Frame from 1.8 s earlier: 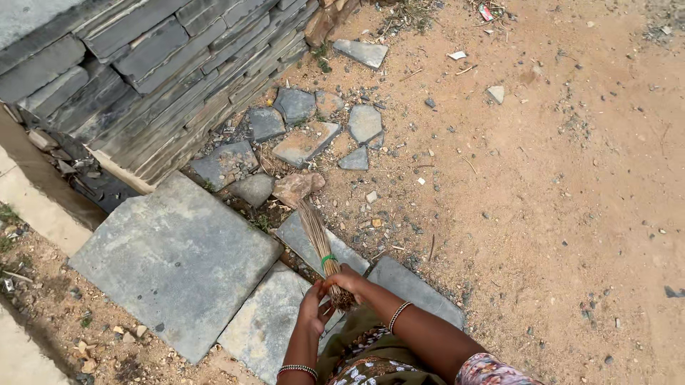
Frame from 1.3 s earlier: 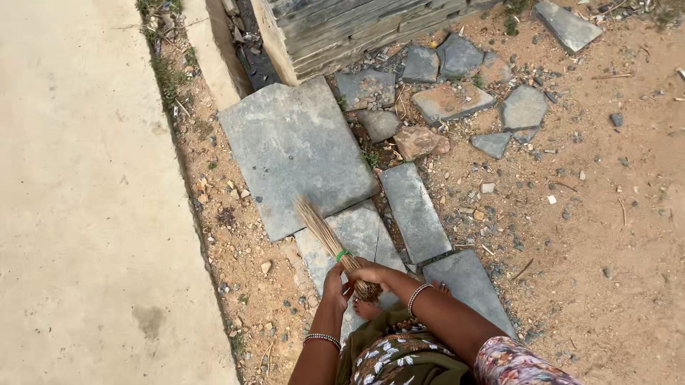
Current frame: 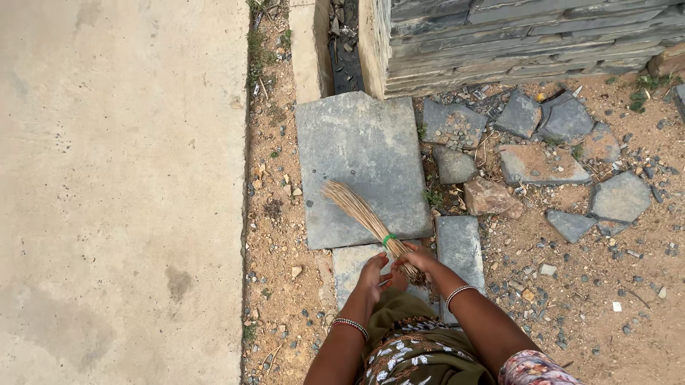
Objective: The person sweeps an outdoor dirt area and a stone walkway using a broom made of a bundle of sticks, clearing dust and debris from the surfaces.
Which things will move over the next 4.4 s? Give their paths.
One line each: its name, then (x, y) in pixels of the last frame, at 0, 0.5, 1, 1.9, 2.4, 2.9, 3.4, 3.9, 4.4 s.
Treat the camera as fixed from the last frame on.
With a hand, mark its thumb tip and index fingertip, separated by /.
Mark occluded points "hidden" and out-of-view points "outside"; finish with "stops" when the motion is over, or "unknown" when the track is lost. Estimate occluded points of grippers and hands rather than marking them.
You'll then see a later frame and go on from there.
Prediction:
stick broom with green binding: (372, 225) (403, 191) (354, 151) (324, 126) (464, 198) outside outside outside outside
left hand: (380, 258)/(384, 254) (373, 224)/(373, 222) (349, 177)/(350, 178) (331, 149)/(331, 154) (420, 220)/(421, 225) (443, 343)/(447, 344) outside outside outside
right hand: (396, 262)/(401, 244) (391, 223)/(407, 208) (367, 185)/(379, 176) (333, 158)/(343, 149) (437, 214)/(442, 217) outside outside outside outside

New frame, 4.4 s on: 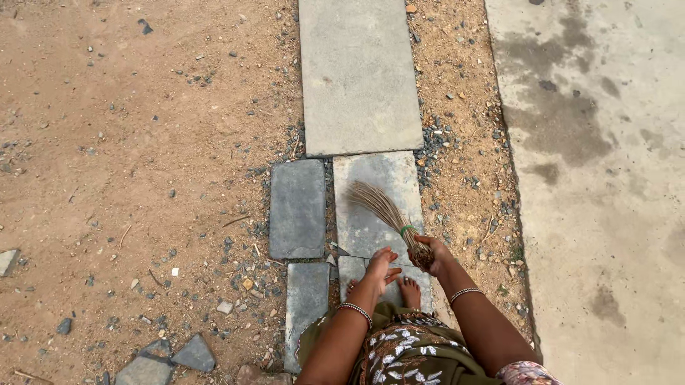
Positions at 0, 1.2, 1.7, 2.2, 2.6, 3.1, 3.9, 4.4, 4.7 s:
stick broom with green binding: (394, 218) (358, 177) (387, 127) (368, 115) (393, 76) (357, 57) (413, 7) outside outside
left hand: (388, 253)/(390, 247) (350, 220)/(351, 218) (376, 158)/(376, 159) (375, 137)/(375, 141) (377, 102)/(376, 105) (345, 88)/(346, 96) (339, 40)/(342, 45) (357, 7)/(358, 16) outside
right hand: (412, 236)/(410, 244) (356, 196)/(357, 199) (397, 146)/(398, 151) (385, 132)/(388, 134) (396, 97)/(396, 103) (359, 84)/(366, 81) (388, 12)/(389, 22) (366, 3)/(367, 12) outside

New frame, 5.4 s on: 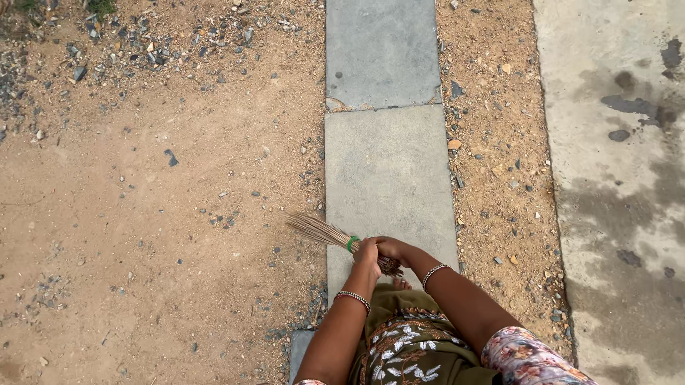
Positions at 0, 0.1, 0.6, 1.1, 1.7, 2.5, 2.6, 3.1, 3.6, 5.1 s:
stick broom with green binding: (340, 238) (338, 227) (449, 145) (324, 110) (411, 67) (393, 41) (413, 35) (343, 37) (405, 5) outside
left hand: (376, 234)/(379, 233) (373, 225)/(374, 224) (375, 177)/(379, 176) (337, 138)/(335, 140) (344, 95)/(350, 97) (366, 61)/(369, 65) (369, 59)/(373, 61) (345, 56)/(334, 65) (353, 38)/(357, 49) outside/(324, 8)
right hand: (374, 247)/(369, 241) (371, 238)/(368, 230) (419, 155)/(429, 163) (338, 130)/(339, 135) (381, 84)/(396, 90) (413, 49)/(406, 58) (425, 43)/(421, 51) (348, 45)/(348, 53) (395, 24)/(395, 29) outside

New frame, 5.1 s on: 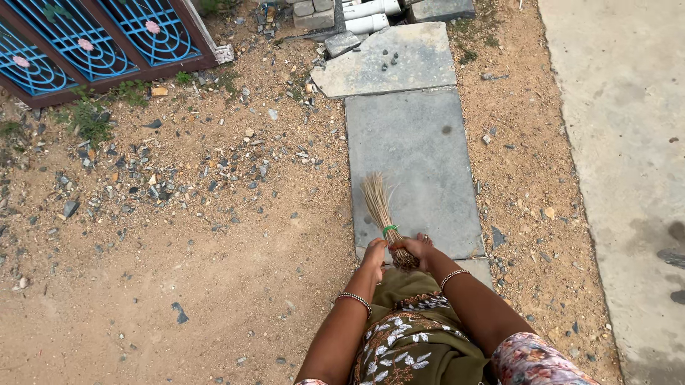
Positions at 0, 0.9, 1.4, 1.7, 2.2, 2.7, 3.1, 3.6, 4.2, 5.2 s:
stick broom with green binding: (384, 219) (487, 136) (393, 104) (477, 85) (383, 56) (417, 23) outside (386, 0) outside (228, 118)
left hand: (387, 242)/(381, 238) (430, 157)/(423, 159) (404, 124)/(412, 130) (416, 101)/(416, 105) (387, 85)/(384, 90) (384, 56)/(384, 61) (393, 27)/(393, 32) (401, 20)/(401, 25) (395, 22)/(395, 27) (244, 109)/(258, 107)
right hand: (392, 243)/(392, 248) (459, 137)/(457, 144) (413, 112)/(411, 120) (458, 91)/(458, 98) (394, 68)/(391, 72) (418, 36)/(415, 41) (425, 9)/(435, 17) (416, 8)/(413, 14) outside/(434, 6) (333, 64)/(287, 70)

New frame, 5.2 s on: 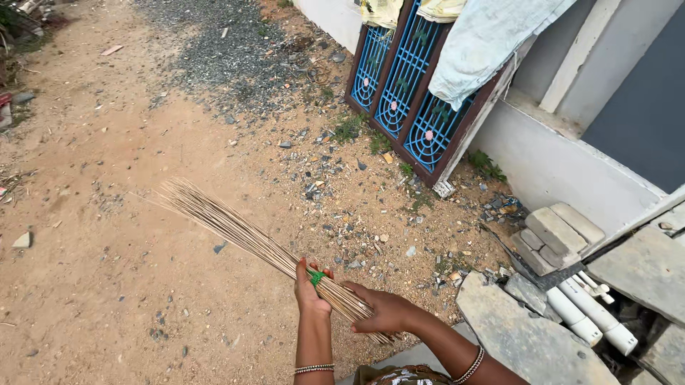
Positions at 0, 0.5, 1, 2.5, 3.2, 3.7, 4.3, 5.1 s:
stick broom with green binding: (273, 255) (171, 191) (176, 174) (26, 80) outside (6, 23) (14, 5) outside
left hand: (303, 258)/(312, 268) (268, 218)/(259, 216) (278, 167)/(287, 170) (111, 63)/(118, 70) (49, 46)/(53, 54) (83, 23)/(89, 34) (79, 8)/(86, 16) outside
right hand: (353, 333)/(343, 284) (341, 268)/(341, 229) (352, 193)/(345, 160) (181, 81)/(179, 62) (105, 61)/(98, 46) (128, 46)/(127, 34) (114, 25)/(113, 17) (105, 2)/outside

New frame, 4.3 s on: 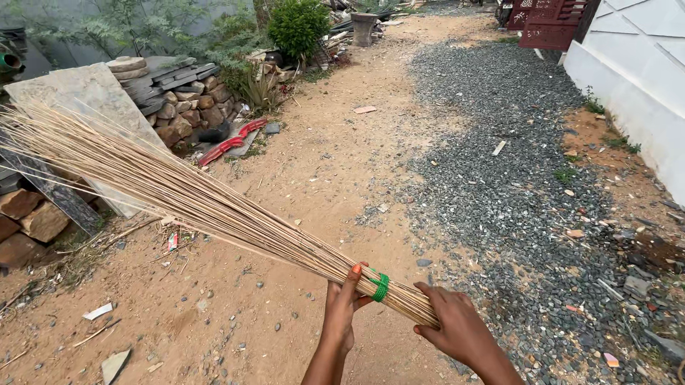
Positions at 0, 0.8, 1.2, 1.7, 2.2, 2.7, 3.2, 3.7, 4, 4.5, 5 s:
stick broom with green binding: (230, 214) (323, 108) (331, 92) (344, 63) (359, 58) (361, 54) (365, 42) (383, 37) (386, 28) (381, 26) (395, 21)
left hand: (358, 266)/(360, 265) (379, 134)/(382, 144) (380, 106)/(381, 114) (376, 74)/(383, 81) (385, 67)/(389, 74) (387, 60)/(390, 67) (385, 48)/(388, 55) (401, 44)/(401, 52) (405, 34)/(404, 41) (398, 31)/(398, 37) (410, 25)/(408, 35)
right hand: (412, 330)/(419, 287) (411, 175)/(420, 163) (409, 138)/(415, 130) (401, 102)/(407, 95) (403, 89)/(411, 85) (405, 74)/(409, 72) (401, 58)/(404, 58) (412, 52)/(417, 52) (416, 44)/(420, 43) (410, 38)/(413, 40) (419, 32)/(423, 33)

